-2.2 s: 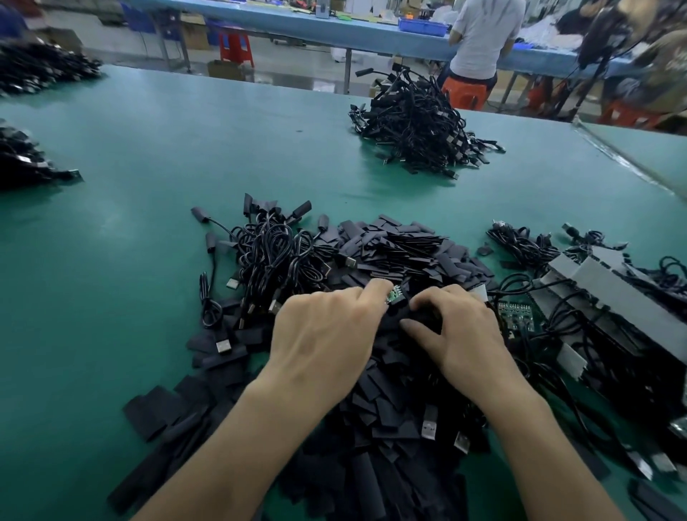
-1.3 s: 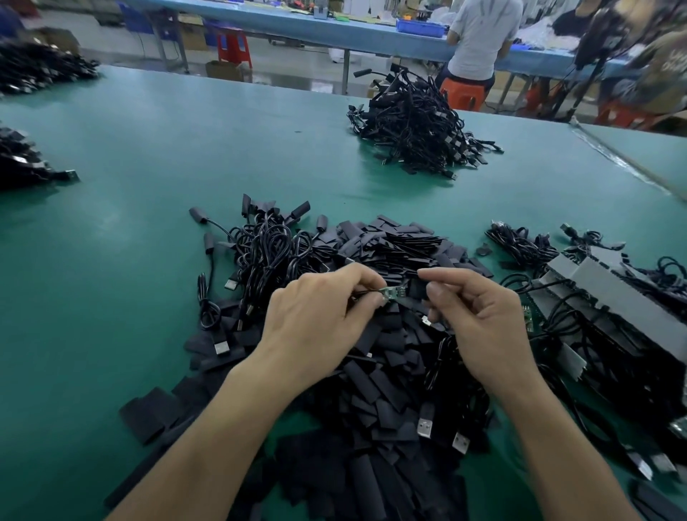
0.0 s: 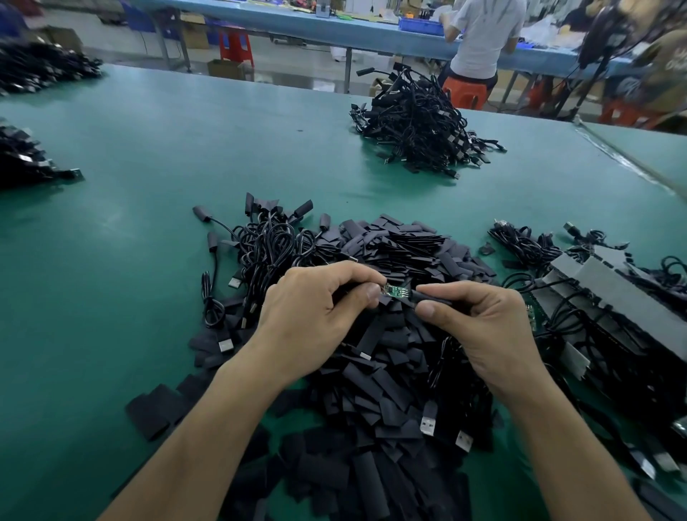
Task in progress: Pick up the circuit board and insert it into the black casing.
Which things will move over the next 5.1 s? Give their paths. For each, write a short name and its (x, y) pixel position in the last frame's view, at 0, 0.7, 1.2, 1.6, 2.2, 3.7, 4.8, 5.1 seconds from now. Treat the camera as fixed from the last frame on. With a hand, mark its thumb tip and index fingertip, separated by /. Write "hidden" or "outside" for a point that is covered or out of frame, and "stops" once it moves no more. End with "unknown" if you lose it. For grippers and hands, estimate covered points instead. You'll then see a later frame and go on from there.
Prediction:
green circuit board with USB cable: (397, 291) (391, 296) (388, 301) (385, 296) (383, 296) (357, 240) hidden hidden
black casing sleeve: (429, 299) (427, 306) (418, 302) (415, 301) (410, 303) (404, 220) hidden hidden
left hand: (373, 285)/(386, 278) (372, 286)/(382, 277) (377, 294)/(391, 283) (376, 291)/(382, 278) (376, 298)/(380, 283) (340, 235)/(334, 263) (385, 291)/(387, 294) (427, 336)/(418, 309)
right hand: (417, 310)/(419, 288) (406, 317)/(409, 292) (402, 309)/(405, 279) (399, 307)/(405, 281) (397, 304)/(400, 283) (450, 270)/(450, 250) (428, 314)/(444, 323) (521, 244)/(506, 253)

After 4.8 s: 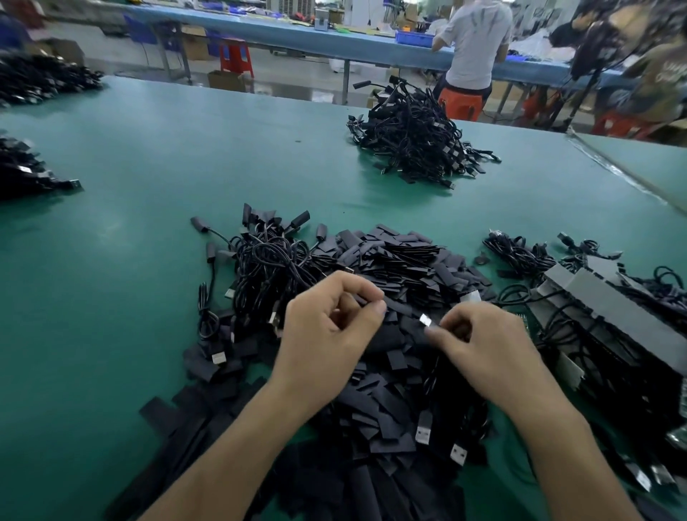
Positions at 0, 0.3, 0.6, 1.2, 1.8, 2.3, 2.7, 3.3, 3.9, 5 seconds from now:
green circuit board with USB cable: hidden (515, 249) (420, 294) (390, 277) (368, 290) (382, 300) (372, 300) (371, 304) (340, 271) (361, 293)
green circuit board with USB cable: hidden (522, 246) (426, 289) (393, 272) (375, 291) (394, 300) (382, 296) (382, 306) hidden hidden
left hand: (379, 302)/(382, 306) (422, 348)/(413, 321) (401, 316)/(417, 302) (363, 324)/(383, 301) (363, 292)/(374, 308) (385, 311)/(381, 312) (390, 320)/(369, 320) (396, 323)/(376, 323) (344, 277)/(357, 288) (367, 310)/(371, 318)
right hand: (423, 324)/(439, 333) (513, 257)/(498, 266) (426, 291)/(405, 291) (389, 315)/(401, 282) (408, 301)/(396, 321) (386, 313)/(390, 317) (382, 297)/(368, 317) (381, 300)/(358, 311) (436, 309)/(431, 295) (395, 315)/(380, 300)

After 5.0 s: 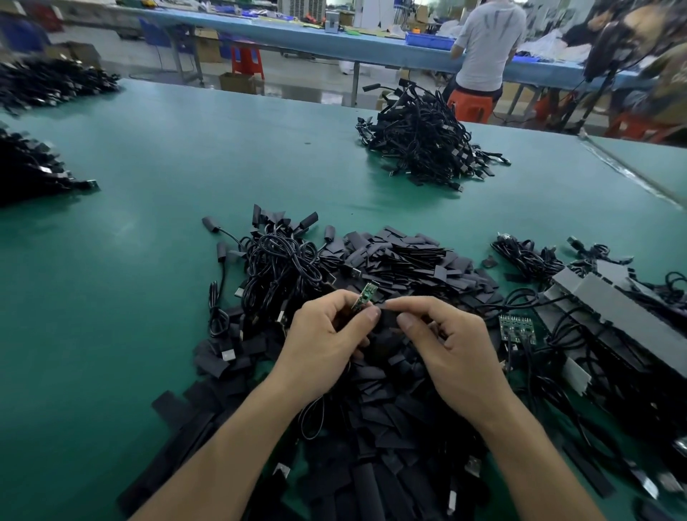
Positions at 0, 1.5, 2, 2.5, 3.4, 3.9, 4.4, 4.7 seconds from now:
green circuit board with USB cable: (367, 294) (379, 319) (381, 325) (384, 329) (386, 321) (385, 328) (380, 320) (377, 321)
black casing sleeve: (391, 318) (421, 324) (417, 326) (418, 333) (420, 327) (413, 330) (399, 309) (391, 311)
left hand: (374, 311)/(377, 319) (363, 308)/(387, 311) (362, 314)/(387, 320) (371, 315)/(379, 320) (378, 322)/(383, 327) (375, 330)/(386, 331) (371, 325)/(382, 319) (365, 325)/(373, 298)
right hand: (401, 317)/(386, 301) (400, 340)/(406, 314) (397, 342)/(398, 313) (400, 349)/(397, 319) (398, 336)/(400, 316) (395, 339)/(394, 317) (394, 319)/(407, 294) (390, 322)/(398, 291)

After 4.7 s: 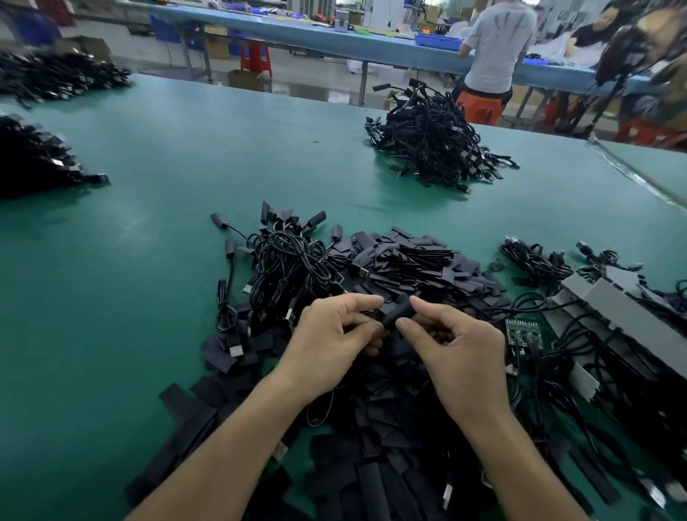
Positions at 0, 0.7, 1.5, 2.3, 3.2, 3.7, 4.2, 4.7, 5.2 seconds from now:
green circuit board with USB cable: (384, 321) (357, 222) hidden hidden hidden hidden hidden hidden hidden
black casing sleeve: (398, 312) (382, 202) hidden hidden hidden hidden hidden hidden hidden
green circuit board with USB cable: hidden (472, 335) (474, 317) (321, 252) (370, 280) (374, 282) (384, 286) (385, 292) (394, 313)
black casing sleeve: hidden hidden hidden hidden hidden (460, 307) (394, 311) (419, 308) (426, 321)
left hand: (372, 325)/(380, 298) (345, 258)/(347, 278) (338, 264)/(341, 255) (323, 266)/(332, 280) (355, 288)/(373, 284) (356, 288)/(372, 298) (387, 313)/(386, 297) (361, 287)/(377, 312) (376, 297)/(374, 330)
right hand: (397, 323)/(406, 292) (490, 288)/(494, 279) (474, 292)/(482, 260) (420, 331)/(431, 315) (438, 312)/(442, 311) (442, 305)/(445, 296) (386, 331)/(392, 300) (404, 320)/(409, 293) (407, 337)/(407, 307)

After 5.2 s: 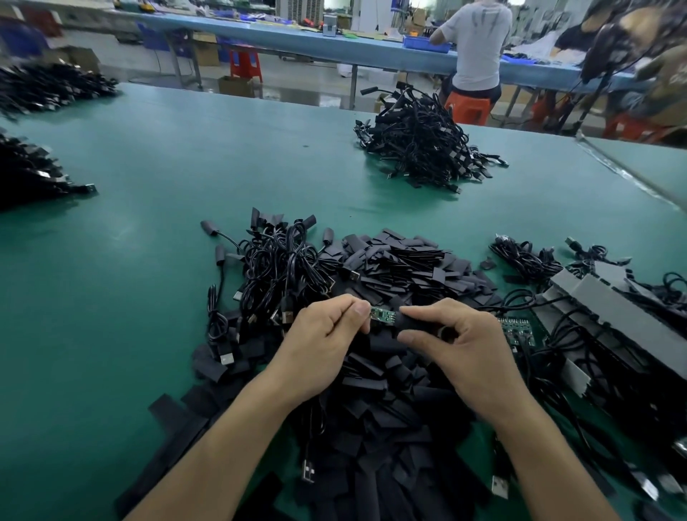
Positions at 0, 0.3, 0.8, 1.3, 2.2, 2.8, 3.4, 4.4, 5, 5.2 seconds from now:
green circuit board with USB cable: (383, 316) (385, 321) (380, 318) (375, 323) (375, 308) (288, 211) hidden hidden hidden hidden
black casing sleeve: (416, 322) (423, 331) (409, 329) (399, 328) (396, 303) (301, 196) hidden hidden hidden hidden
green circuit board with USB cable: (507, 330) (507, 330) (507, 330) (507, 330) hidden hidden (435, 299) (394, 313) (321, 268) (326, 260)
joined circuit boards with cables: (521, 332) (521, 332) (521, 332) (521, 332) (521, 332) (488, 315) (453, 297) (406, 312) (487, 321) hidden
left hand: (366, 300)/(365, 334) (368, 304)/(366, 340) (375, 312)/(379, 335) (370, 321)/(376, 327) (374, 320)/(371, 310) (285, 218)/(282, 233) (379, 293)/(376, 281) (411, 326)/(401, 329) (326, 267)/(341, 263) (326, 271)/(325, 230)
right hand: (398, 339)/(397, 309) (401, 344)/(398, 319) (385, 339)/(385, 311) (381, 339)/(381, 309) (410, 303)/(415, 294) (492, 327)/(500, 309) (436, 302)/(442, 289) (400, 308)/(394, 318) (485, 325)/(477, 304) (435, 324)/(447, 309)

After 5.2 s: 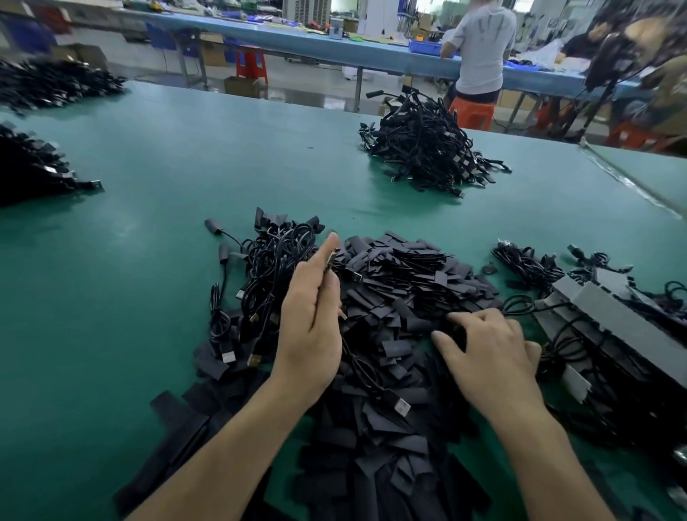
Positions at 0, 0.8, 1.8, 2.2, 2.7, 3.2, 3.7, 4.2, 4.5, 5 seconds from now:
green circuit board with USB cable: (330, 261) (347, 262) (387, 298) (388, 298) (391, 310) (390, 315) (390, 316) (390, 315) (390, 318) (394, 325)
black casing sleeve: hidden hidden (410, 316) (402, 324) (429, 309) (426, 318) (431, 313) (434, 317) (426, 318) (430, 330)
left hand: (329, 272)/(329, 232) (328, 272)/(342, 251) (371, 294)/(374, 302) (373, 297)/(373, 315) (375, 304)/(377, 325) (375, 309)/(372, 335) (375, 310)/(367, 337) (375, 309)/(369, 338) (376, 312)/(369, 341) (380, 316)/(380, 340)
right hand: (436, 327)/(448, 313) (419, 327)/(414, 309) (394, 326)/(400, 307) (393, 337)/(395, 311) (417, 319)/(425, 298) (405, 328)/(407, 305) (418, 321)/(420, 303) (420, 325)/(418, 307) (418, 330)/(413, 306) (410, 342)/(409, 316)

